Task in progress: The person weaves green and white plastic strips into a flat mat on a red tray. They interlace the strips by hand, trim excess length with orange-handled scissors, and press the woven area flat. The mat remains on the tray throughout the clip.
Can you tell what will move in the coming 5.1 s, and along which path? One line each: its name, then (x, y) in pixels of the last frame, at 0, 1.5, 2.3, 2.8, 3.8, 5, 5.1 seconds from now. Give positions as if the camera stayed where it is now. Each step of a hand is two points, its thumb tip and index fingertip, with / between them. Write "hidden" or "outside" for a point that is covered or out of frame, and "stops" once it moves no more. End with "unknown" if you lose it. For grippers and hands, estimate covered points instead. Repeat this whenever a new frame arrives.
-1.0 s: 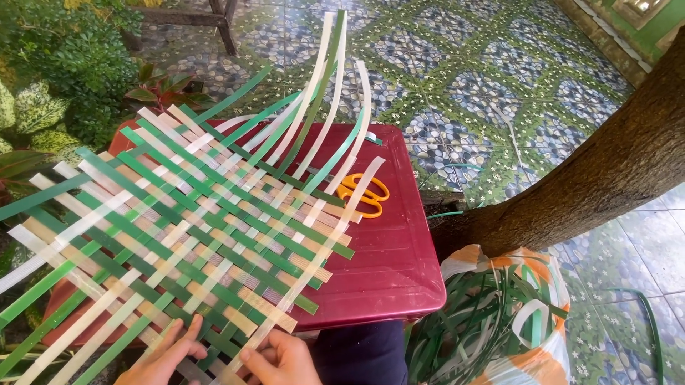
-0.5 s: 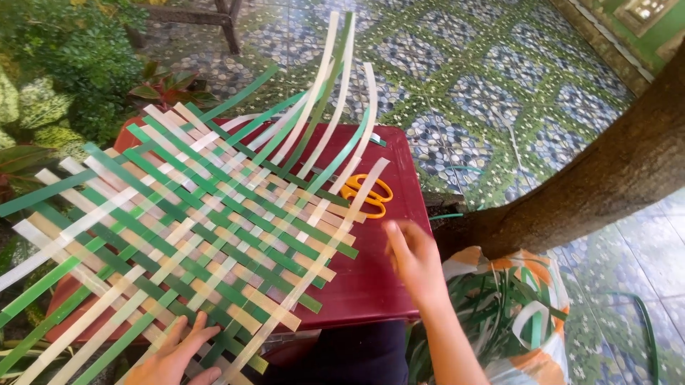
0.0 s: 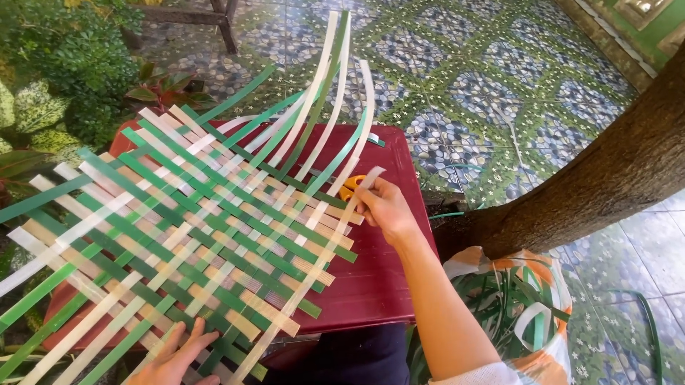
left hand: outside/(222, 335) (256, 366)/(226, 329) (254, 362)/(225, 330) (254, 363)/(230, 336) (249, 356)/(231, 334) (241, 346)/(229, 331) (240, 345)/(233, 319)
right hand: (359, 189)/(354, 192) (337, 203)/(333, 199) (340, 194)/(346, 198) unknown

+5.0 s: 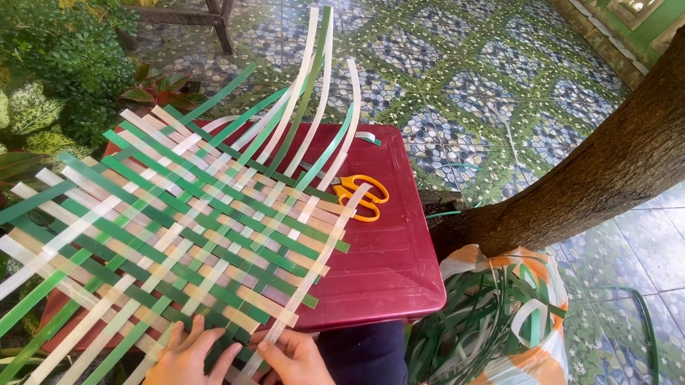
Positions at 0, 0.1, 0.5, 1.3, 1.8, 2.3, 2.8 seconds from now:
right hand: (258, 340)/(248, 341) (258, 340)/(247, 341) (268, 337)/(247, 340) (253, 340)/(241, 336) (247, 342)/(235, 333) (248, 348)/(245, 368) (251, 345)/(241, 334)

